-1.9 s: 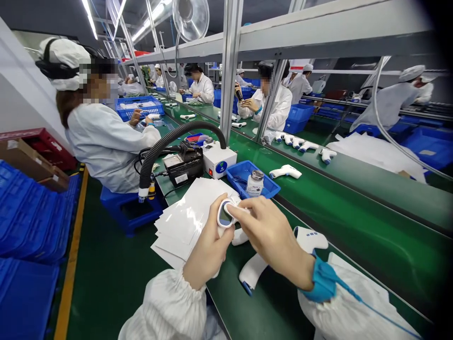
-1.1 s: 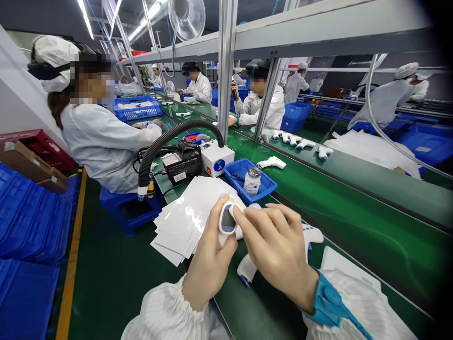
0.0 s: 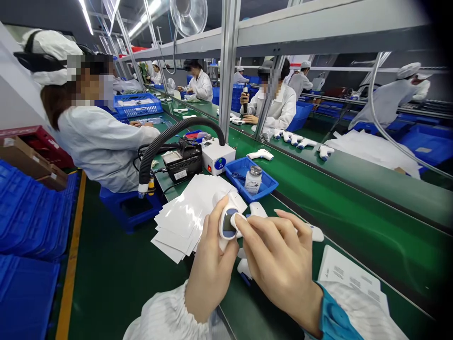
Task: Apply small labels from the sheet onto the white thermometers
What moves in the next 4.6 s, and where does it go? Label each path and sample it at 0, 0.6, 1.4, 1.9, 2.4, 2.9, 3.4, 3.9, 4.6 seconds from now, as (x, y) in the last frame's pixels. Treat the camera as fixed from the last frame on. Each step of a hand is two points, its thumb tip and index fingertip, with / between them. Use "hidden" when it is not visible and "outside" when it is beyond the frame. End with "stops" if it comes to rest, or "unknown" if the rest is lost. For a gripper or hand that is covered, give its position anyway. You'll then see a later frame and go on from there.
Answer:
white infrared thermometer: (228, 225) (228, 224) (150, 213) (213, 239) (285, 270) (367, 288) (395, 311) (409, 337) (410, 336)
small white cleaning wipe: (236, 221) (234, 232) (274, 182) (280, 201) stops
small clear printed label: hidden hidden hidden hidden hidden (338, 300) outside (383, 322) (380, 322)
left hand: (234, 231)/(225, 197) (232, 233)/(223, 197) (168, 212)/(142, 187) unknown
right hand: (247, 232)/(235, 219) (250, 240)/(236, 234) (277, 194)/(270, 184) (392, 265)/(390, 270) (350, 317)/(340, 306) (340, 303)/(333, 303) outside (389, 318)/(390, 326) (387, 313)/(388, 321)

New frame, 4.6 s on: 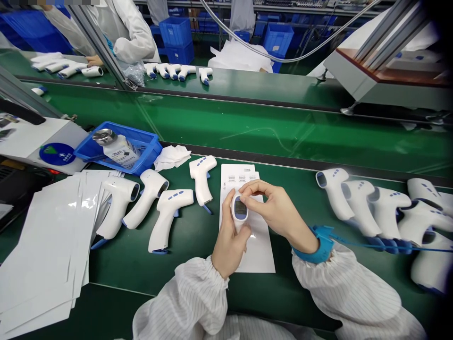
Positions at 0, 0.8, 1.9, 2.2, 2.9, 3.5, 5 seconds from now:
white infrared thermometer: (240, 212) (239, 211) (239, 216) (234, 217) (277, 114) stops
white infrared thermometer: (336, 191) (336, 191) (336, 191) (336, 191) (335, 184) (230, 215) (234, 209)
left hand: (248, 222)/(235, 189) (238, 214)/(233, 191) (243, 236)/(238, 189) (242, 234)/(225, 182) (228, 206)/(227, 194) (240, 202)/(220, 178) (243, 206)/(231, 178)
right hand: (243, 197)/(245, 201) (243, 198)/(243, 201) (242, 194)/(239, 196) (227, 229)/(232, 188) (327, 190)/(335, 180) (247, 274)/(232, 244) (237, 190)/(238, 193)

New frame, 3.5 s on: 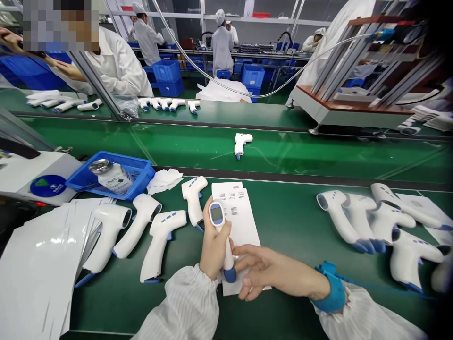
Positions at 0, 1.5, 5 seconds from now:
left hand: (231, 218)/(211, 197) (234, 222)/(221, 197) (223, 211)/(222, 199)
right hand: (240, 288)/(226, 262) (227, 207)/(228, 210) (237, 205)/(230, 205)

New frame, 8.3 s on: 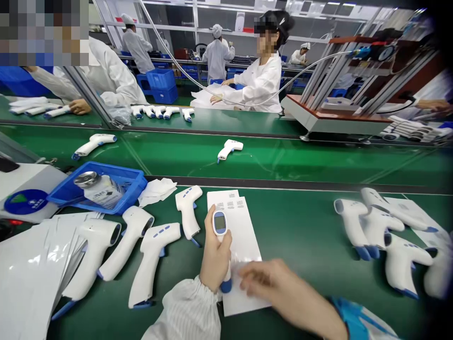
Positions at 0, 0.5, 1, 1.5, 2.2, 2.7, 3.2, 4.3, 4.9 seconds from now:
white infrared thermometer: (222, 238) (221, 237) (217, 232) (217, 226) (216, 219) (216, 217) hidden (216, 214) (216, 211)
glossy white label sheet: (241, 247) (241, 252) (241, 260) stops
small clear printed label: hidden hidden hidden hidden (232, 207) (232, 205) (233, 236) (219, 212) (218, 214)
right hand: (242, 281)/(236, 279) (241, 199)/(241, 202) (231, 213)/(237, 198) (233, 206)/(230, 206) (237, 206)/(234, 206) (231, 203)/(230, 205) (236, 232)/(236, 236) (223, 205)/(221, 208) (222, 206)/(220, 208)

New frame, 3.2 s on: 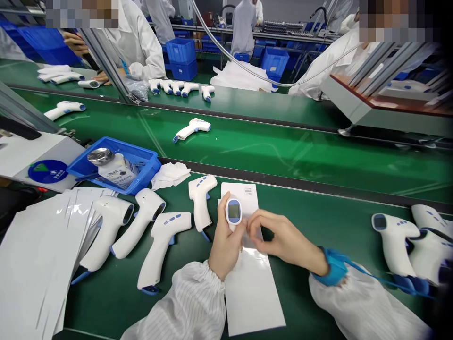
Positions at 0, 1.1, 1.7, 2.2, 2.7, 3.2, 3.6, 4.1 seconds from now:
white infrared thermometer: hidden (235, 215) (235, 212) (236, 209) (241, 212) (288, 129) stops
white infrared thermometer: (396, 243) (396, 243) (396, 243) (396, 243) (396, 243) (396, 243) (346, 215) (229, 245)
glossy white label sheet: (251, 260) (251, 260) (251, 260) (251, 260) (251, 260) (245, 243) (246, 255) (246, 255)
small clear printed label: (248, 237) (236, 210) (235, 212) (236, 205) (229, 202) hidden hidden hidden
right hand: (252, 233)/(252, 238) (241, 202)/(239, 206) (240, 203)/(238, 205) (231, 212)/(231, 199) (234, 223)/(237, 212) (319, 194)/(332, 183) (342, 226)/(350, 215) (243, 320)/(231, 289)

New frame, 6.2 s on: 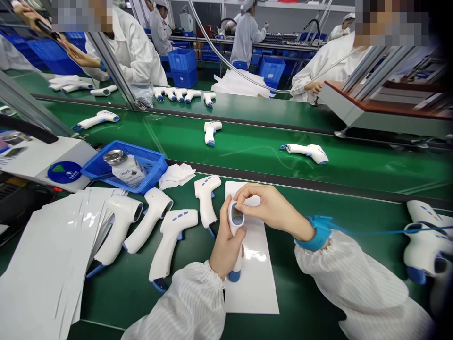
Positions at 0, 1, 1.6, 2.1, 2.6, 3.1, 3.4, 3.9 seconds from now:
white infrared thermometer: (236, 231) (236, 233) (235, 230) (233, 219) (242, 243) (243, 213) (281, 142) (278, 140)
white infrared thermometer: (308, 151) (308, 151) (308, 151) (308, 151) (308, 151) (308, 151) (308, 151) (231, 174)
small clear printed label: (237, 213) (237, 214) (235, 214) (238, 216) (245, 223) (241, 201) hidden hidden
left hand: (245, 224)/(230, 196) (238, 219)/(229, 198) (232, 206)/(231, 197) (234, 213)/(229, 199) (252, 239)/(235, 201) (244, 215)/(226, 190) (246, 216)/(251, 209) (210, 195)/(222, 186)
right hand: (240, 205)/(240, 209) (237, 204)/(236, 203) (241, 198)/(240, 201) (243, 223)/(247, 216) (242, 225)/(244, 206) (238, 232)/(239, 220) (269, 149)/(277, 143) (239, 176)/(230, 160)

